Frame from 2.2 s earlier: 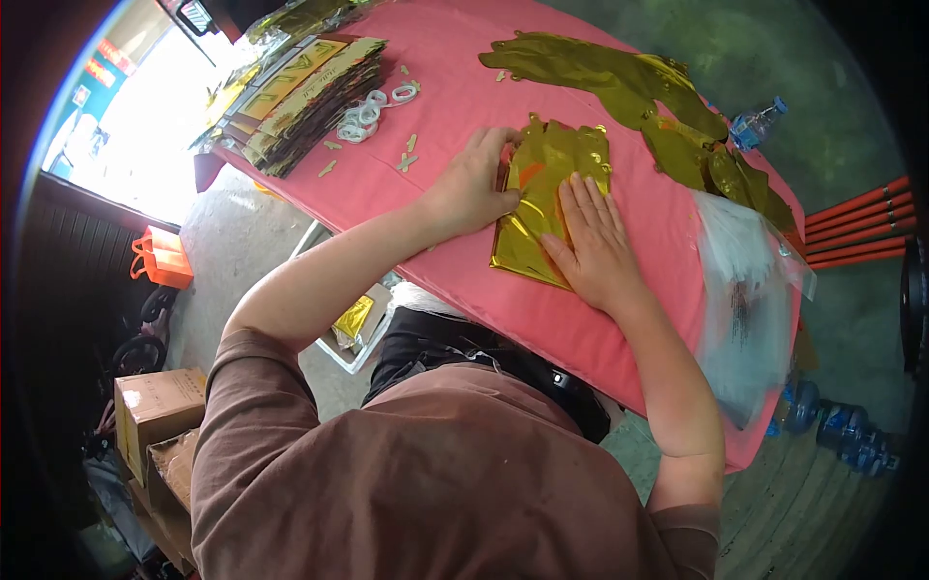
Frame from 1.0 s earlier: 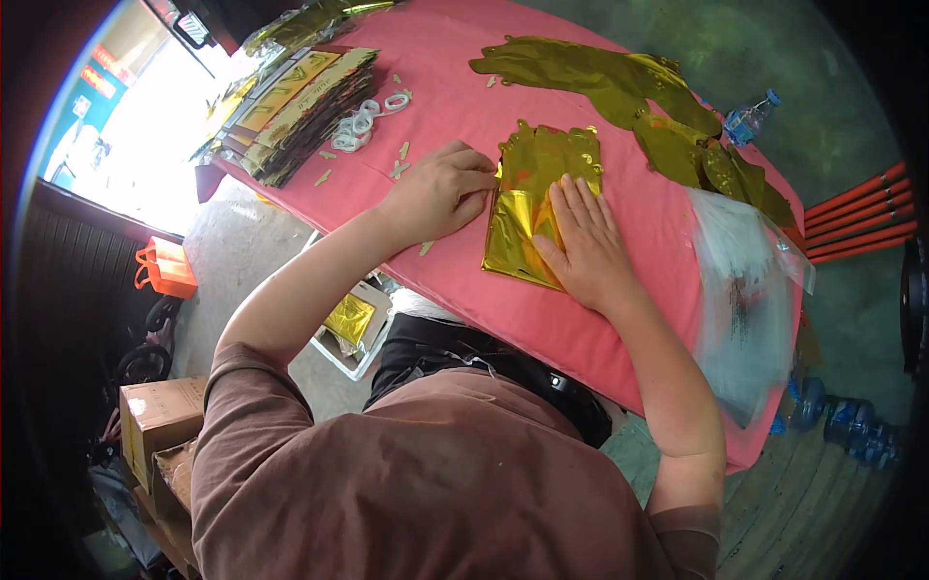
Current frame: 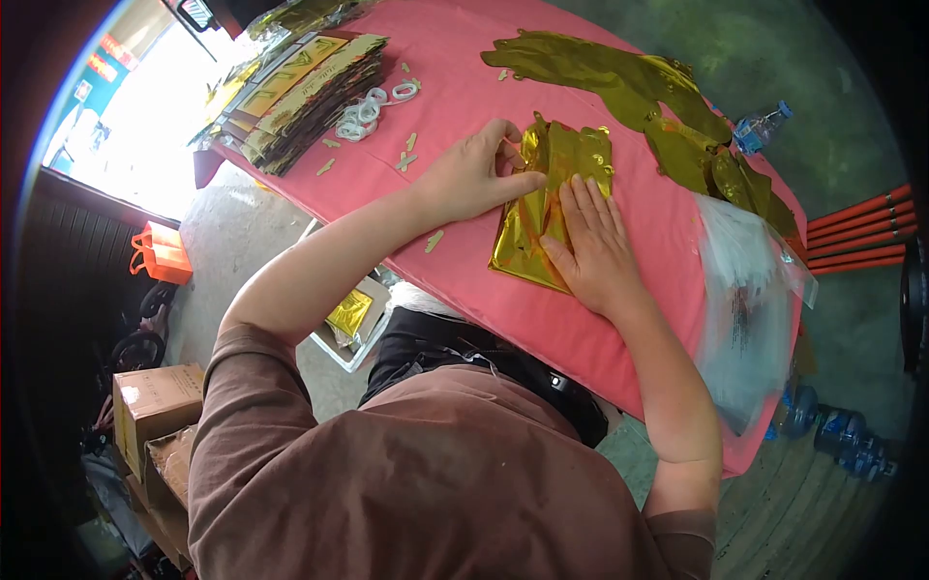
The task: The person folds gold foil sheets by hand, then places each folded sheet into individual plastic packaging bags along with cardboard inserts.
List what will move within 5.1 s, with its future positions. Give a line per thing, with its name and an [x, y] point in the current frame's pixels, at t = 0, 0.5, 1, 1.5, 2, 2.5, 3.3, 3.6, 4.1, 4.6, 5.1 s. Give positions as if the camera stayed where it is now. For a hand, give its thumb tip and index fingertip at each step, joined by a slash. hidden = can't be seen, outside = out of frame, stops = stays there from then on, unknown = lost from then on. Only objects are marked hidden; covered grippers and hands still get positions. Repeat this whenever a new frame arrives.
gold foil sheet: [549, 200] [550, 202] [551, 203] [550, 203] [552, 202] [547, 201] [547, 196] [551, 197] [562, 205] [565, 232] [564, 232]
left hand: [520, 182]/[516, 146] [515, 182]/[516, 142] [516, 182]/[512, 164] [515, 211]/[511, 162] [520, 197]/[510, 162] [517, 157]/[495, 135] [516, 161]/[498, 145] [518, 160]/[503, 152] [517, 156]/[507, 152] [529, 168]/[525, 166] [529, 190]/[517, 195]

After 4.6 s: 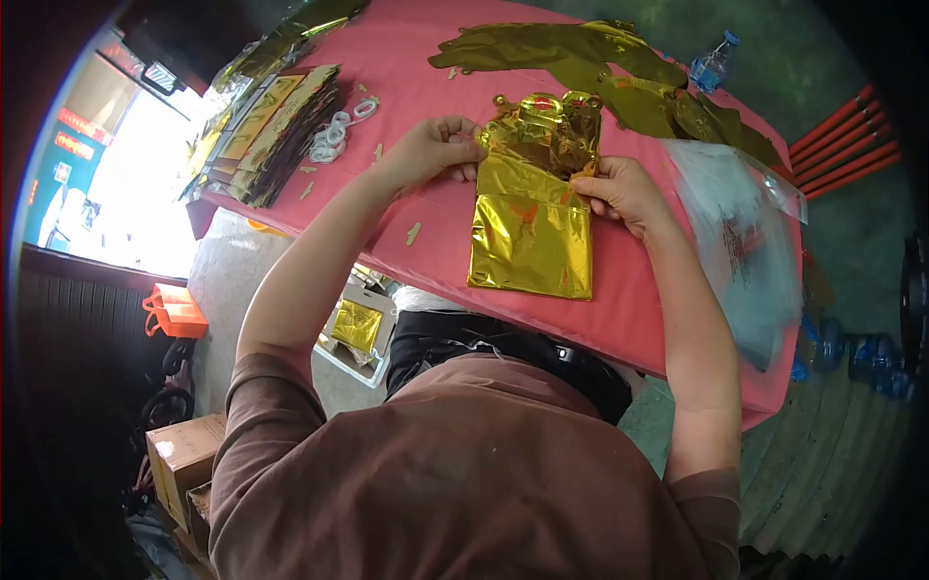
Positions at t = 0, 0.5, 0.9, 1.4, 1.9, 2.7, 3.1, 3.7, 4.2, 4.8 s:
gold foil sheet: [534, 200] [533, 201] [534, 230] [538, 245] [539, 247] [521, 246] [521, 258] [525, 187] [553, 156] [559, 155]
left hand: [485, 149]/[482, 148] [491, 169]/[481, 177] [482, 188]/[482, 177] [476, 220]/[503, 199] [479, 256]/[504, 233] [464, 269]/[503, 230] [473, 294]/[500, 248] [465, 205]/[470, 197] [500, 173]/[517, 163] [308, 117]/[299, 104]
right hand: [572, 179]/[574, 182] [578, 185]/[577, 184] [580, 198]/[577, 186] [586, 219]/[583, 210] [599, 224]/[585, 206] [548, 252]/[541, 196] unknown

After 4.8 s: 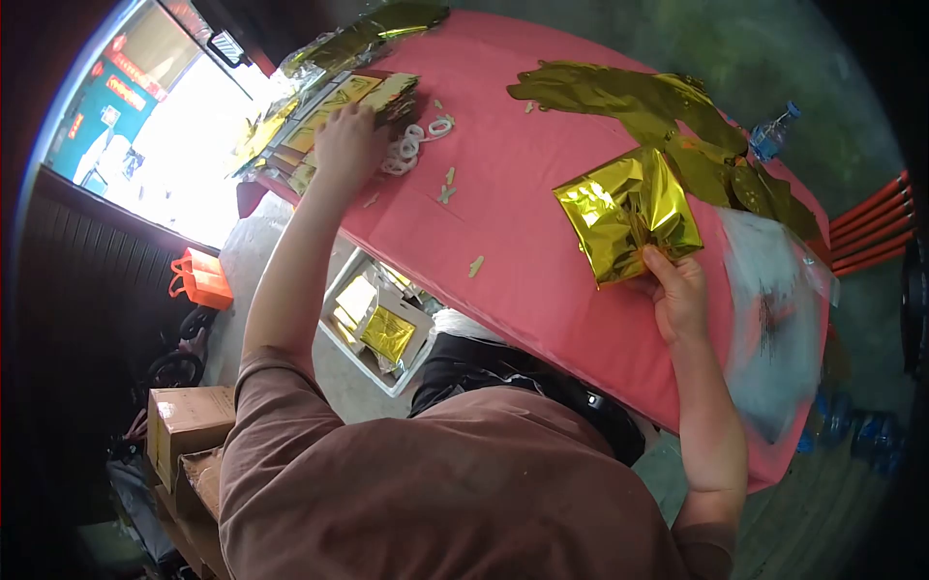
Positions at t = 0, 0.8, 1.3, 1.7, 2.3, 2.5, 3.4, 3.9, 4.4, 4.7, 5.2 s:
gold foil sheet: [627, 215] [622, 215] [634, 213] [654, 220] [669, 204] [678, 198] [553, 235] [626, 192] [630, 192] [628, 193] [558, 237]
cardboard insert card: hidden [367, 114] [359, 53] [533, 214] [539, 245] stops
small white ribbon coil: [440, 126] [440, 126] [440, 126] [440, 126] [447, 122] [517, 130] [548, 199] [562, 238] [569, 243] [564, 237] hidden
left hand: [384, 125]/[376, 109] [382, 132]/[369, 134] [332, 72]/[322, 71] [490, 167]/[483, 159] [447, 122]/[440, 120] [502, 148]/[497, 144] [490, 193]/[492, 182] [531, 227]/[532, 220] [567, 239]/[567, 234] [544, 221]/[552, 212] [515, 199]/[522, 180]
right hand: [649, 250]/[643, 237] [647, 251]/[640, 239] [654, 253]/[650, 239] [684, 268]/[675, 235] [689, 248]/[683, 225] [694, 241]/[689, 219] [586, 246]/[584, 247] [652, 221]/[651, 221] [654, 223]/[651, 220] [655, 223]/[651, 222] [589, 245]/[586, 247]

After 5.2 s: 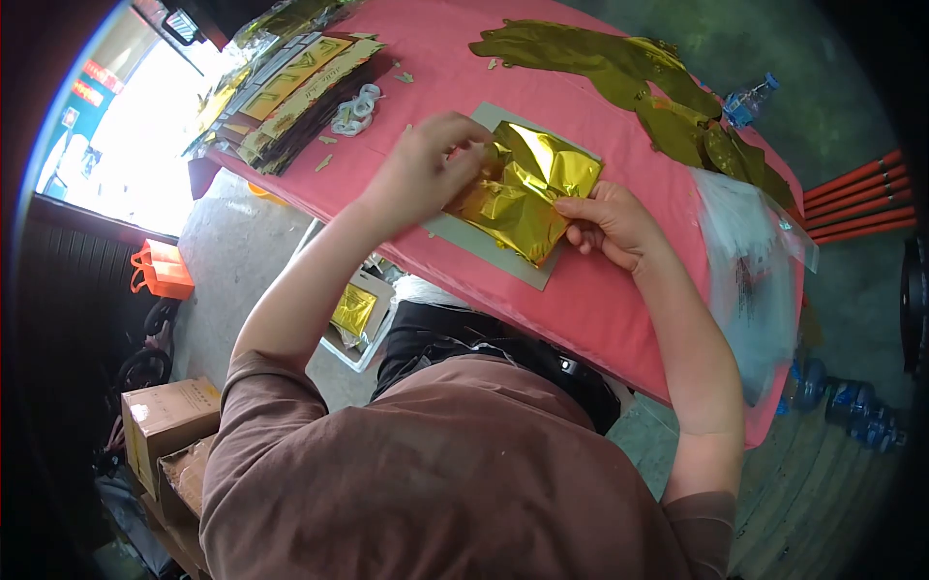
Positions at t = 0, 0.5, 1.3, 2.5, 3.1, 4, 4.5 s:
gold foil sheet: [525, 191] [531, 192] [531, 187] [556, 212] [590, 222] [596, 208] [595, 204]
cardboard insert card: [505, 203] [505, 203] [505, 203] [529, 209] [575, 225] stops
left hand: [477, 152]/[486, 133] [534, 229]/[544, 182] [534, 222]/[551, 179] [558, 235]/[568, 175] [598, 236]/[612, 184] [598, 283]/[611, 260] [609, 285]/[614, 268]
right hand: [559, 200]/[555, 203] [549, 197]/[554, 170] [532, 242]/[574, 170] [586, 211]/[594, 173] [607, 216]/[620, 181] stops

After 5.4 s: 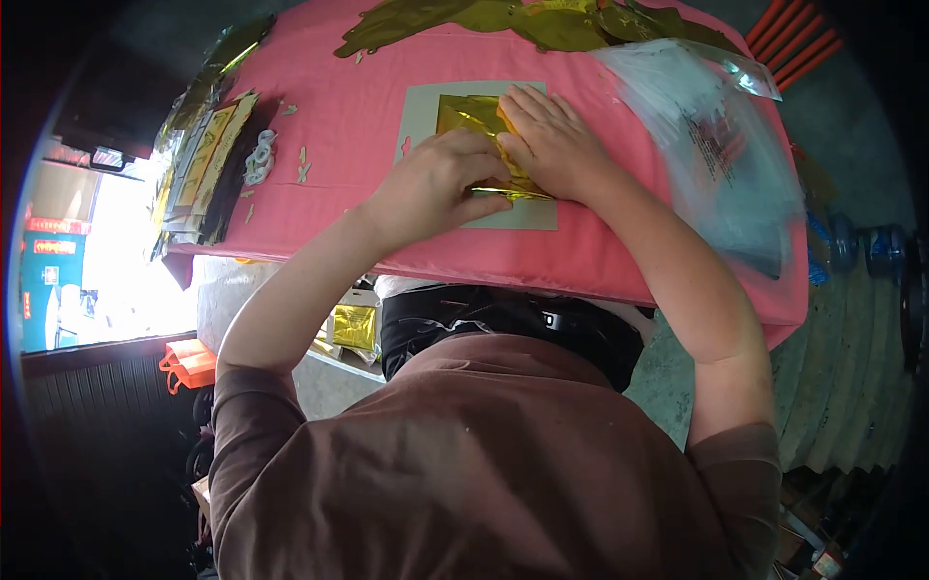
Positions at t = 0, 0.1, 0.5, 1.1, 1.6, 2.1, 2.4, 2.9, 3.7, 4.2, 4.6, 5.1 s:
left hand: [500, 198]/[504, 178] [502, 197]/[504, 174] [496, 191]/[507, 170] [498, 193]/[507, 173] [498, 188]/[504, 176] [497, 186]/[504, 177] [500, 191]/[505, 175] [499, 191]/[507, 175] [486, 212]/[497, 202] [472, 212]/[484, 204] [479, 161]/[473, 122] [485, 188]/[478, 105]

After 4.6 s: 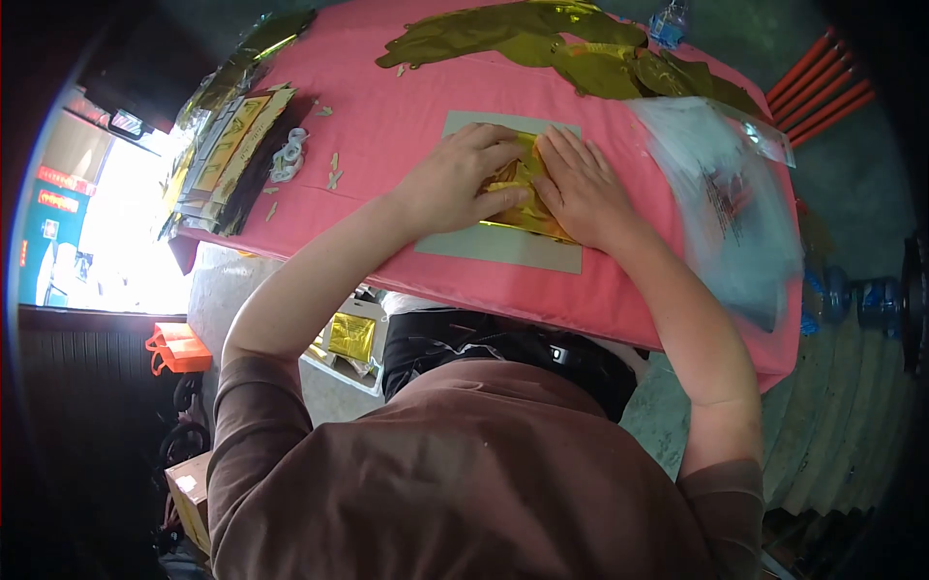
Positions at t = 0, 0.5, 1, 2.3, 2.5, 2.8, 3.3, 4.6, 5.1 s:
gold foil sheet: [520, 183] [525, 185] [530, 187] [547, 166] [548, 171] [546, 173] [554, 190] hidden hidden
cardboard insert card: [504, 193] [504, 193] [504, 193] [504, 193] [504, 193] [504, 193] [549, 198] hidden hidden
clear plastic packaging bag: hidden hidden hidden hidden [744, 211] [743, 224] [655, 81] [364, 185] [379, 178]
left hand: [516, 198]/[514, 158] [516, 224]/[519, 142] [519, 228]/[516, 143] [666, 224]/[681, 203] [717, 243]/[727, 228] [720, 244]/[716, 233] [603, 18]/[599, 9] [416, 246]/[400, 223] [491, 146]/[479, 126]
right hand: [540, 178]/[545, 136] [545, 185]/[552, 135] [571, 236]/[567, 157] [567, 211]/[572, 159] [564, 200]/[576, 147] [557, 195]/[572, 146] [561, 192]/[575, 148] unknown

